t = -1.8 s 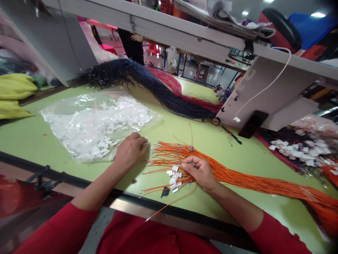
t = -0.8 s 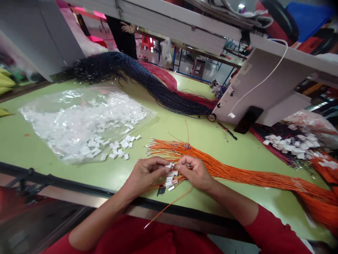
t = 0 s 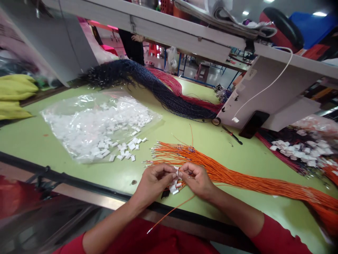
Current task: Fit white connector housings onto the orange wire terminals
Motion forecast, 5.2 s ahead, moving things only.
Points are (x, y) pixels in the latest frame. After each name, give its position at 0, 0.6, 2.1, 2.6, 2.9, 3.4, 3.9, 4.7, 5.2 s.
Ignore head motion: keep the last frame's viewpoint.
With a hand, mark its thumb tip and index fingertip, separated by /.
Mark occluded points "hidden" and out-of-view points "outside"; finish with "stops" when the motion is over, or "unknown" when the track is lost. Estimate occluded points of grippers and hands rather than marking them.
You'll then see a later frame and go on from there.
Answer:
white connector housing: hidden (144, 140) (176, 171) (176, 169) hidden hidden hidden hidden hidden
left hand: (178, 175)/(177, 176) (146, 139)/(145, 142) (176, 170)/(175, 173) (171, 170)/(172, 175) (183, 169)/(188, 166) (184, 190)/(190, 188) (183, 199)/(191, 191) (182, 199)/(190, 195) (181, 199)/(189, 195)
right hand: (178, 173)/(179, 176) (181, 163)/(181, 163) (180, 173)/(180, 177) (186, 163)/(188, 161) (192, 155)/(196, 148) (201, 146)/(201, 148) (195, 151)/(193, 151) (184, 162)/(183, 163) (182, 166)/(183, 166)

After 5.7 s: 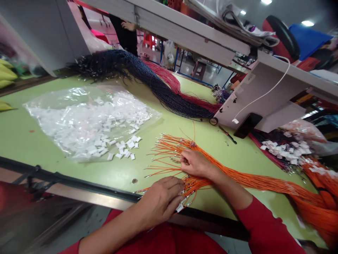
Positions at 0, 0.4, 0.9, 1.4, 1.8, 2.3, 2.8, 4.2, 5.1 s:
white connector housing: hidden hidden hidden (132, 156) (132, 156) (134, 154) (144, 155) (179, 167) (178, 176)
left hand: (184, 196)/(189, 193) (178, 167)/(181, 166) (183, 163)/(182, 166) (181, 164)/(182, 168) (181, 167)/(183, 171) (134, 156)/(131, 159) (144, 156)/(144, 158) (180, 168)/(182, 170) (177, 176)/(181, 178)
right hand: (183, 164)/(182, 165) (185, 161)/(188, 161) (184, 162)/(186, 166) (183, 166)/(188, 168) (184, 167)/(187, 168) (183, 167)/(185, 170) (184, 166)/(184, 167) (184, 169)/(187, 170) (182, 163)/(183, 166)

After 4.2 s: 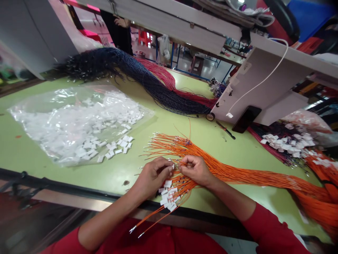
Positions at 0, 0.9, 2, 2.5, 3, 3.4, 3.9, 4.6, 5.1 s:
white connector housing: (172, 167) (172, 176) (169, 170) stops
white connector housing: hidden hidden (130, 145) (138, 150) (138, 150) (160, 160) (169, 165) (170, 167) (166, 166)
left hand: (173, 167)/(176, 170) (171, 176)/(175, 178) (132, 148)/(130, 149) (137, 152)/(140, 150) (137, 150)/(139, 153) (158, 161)/(161, 161) (168, 167)/(170, 168) (171, 167)/(173, 169) (132, 153)/(132, 152)
right hand: (178, 169)/(181, 169) (175, 162)/(177, 165) (172, 166)/(177, 168) (173, 167)/(177, 168) (173, 165)/(175, 166) (174, 164)/(176, 165) (174, 166)/(179, 169) (174, 167)/(178, 170) (176, 161)/(178, 166)

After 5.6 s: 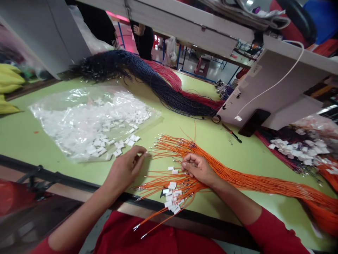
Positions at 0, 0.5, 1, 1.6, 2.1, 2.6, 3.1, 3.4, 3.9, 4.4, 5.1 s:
white connector housing: (145, 153) (173, 167) (175, 165) (176, 168) (178, 168) (171, 168) (171, 168) hidden hidden hidden hidden
white connector housing: hidden (143, 151) (143, 151) (143, 151) (143, 151) (143, 151) (145, 150) (171, 162) (178, 165) (178, 165) (180, 168)
left hand: (147, 155)/(147, 155) (175, 170)/(177, 167) (175, 166)/(175, 166) (177, 165)/(178, 170) (180, 166)/(180, 168) (172, 171)/(173, 176) (147, 152)/(148, 151) (173, 161)/(172, 159) (179, 164)/(178, 164) (180, 165)/(178, 167) (182, 166)/(179, 170)
right hand: (181, 163)/(183, 164) (179, 166)/(183, 167) (181, 166)/(184, 167) (182, 168)/(183, 170) (181, 170)/(181, 171) (184, 163)/(185, 164) (183, 165)/(183, 167) (183, 165)/(184, 167) (184, 167)/(186, 171) (184, 168)/(187, 173) (185, 175)/(188, 177)

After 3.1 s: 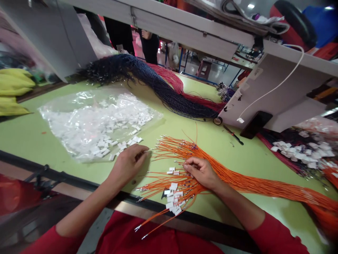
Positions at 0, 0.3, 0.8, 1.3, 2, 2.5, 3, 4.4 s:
white connector housing: (147, 151) (173, 163) (180, 166) (180, 166) (182, 169) (182, 171) (179, 179) hidden
left hand: (149, 153)/(150, 152) (175, 162)/(173, 160) (180, 165)/(179, 165) (182, 166)/(180, 168) (183, 167)/(181, 171) (183, 170)/(181, 173) (178, 180)/(181, 181) (177, 167)/(179, 170)
right hand: (184, 166)/(184, 168) (185, 167)/(186, 169) (185, 169)/(188, 173) (185, 170)/(189, 174) (186, 176)/(189, 178) (183, 175)/(185, 178) (183, 170)/(181, 175) (184, 167)/(187, 168)

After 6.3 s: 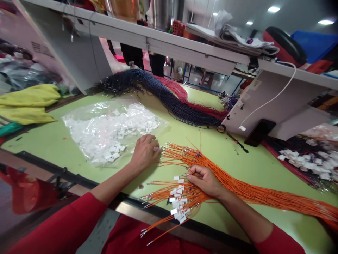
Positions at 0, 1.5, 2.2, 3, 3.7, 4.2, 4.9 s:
white connector housing: (160, 149) (183, 174) (181, 179) (181, 179) hidden hidden hidden
white connector housing: hidden hidden hidden (167, 159) (183, 174) (186, 172) (181, 178)
left hand: (160, 148)/(158, 149) (183, 176)/(184, 177) (176, 172)/(178, 173) (165, 161)/(167, 160) (184, 175)/(184, 176) (186, 174)/(184, 174) (150, 149)/(153, 151)
right hand: (186, 177)/(189, 179) (188, 176)/(191, 179) (189, 173)/(189, 172) (190, 170)/(193, 175) (190, 175)/(192, 179) (189, 173)/(190, 177) (189, 170)/(189, 170)

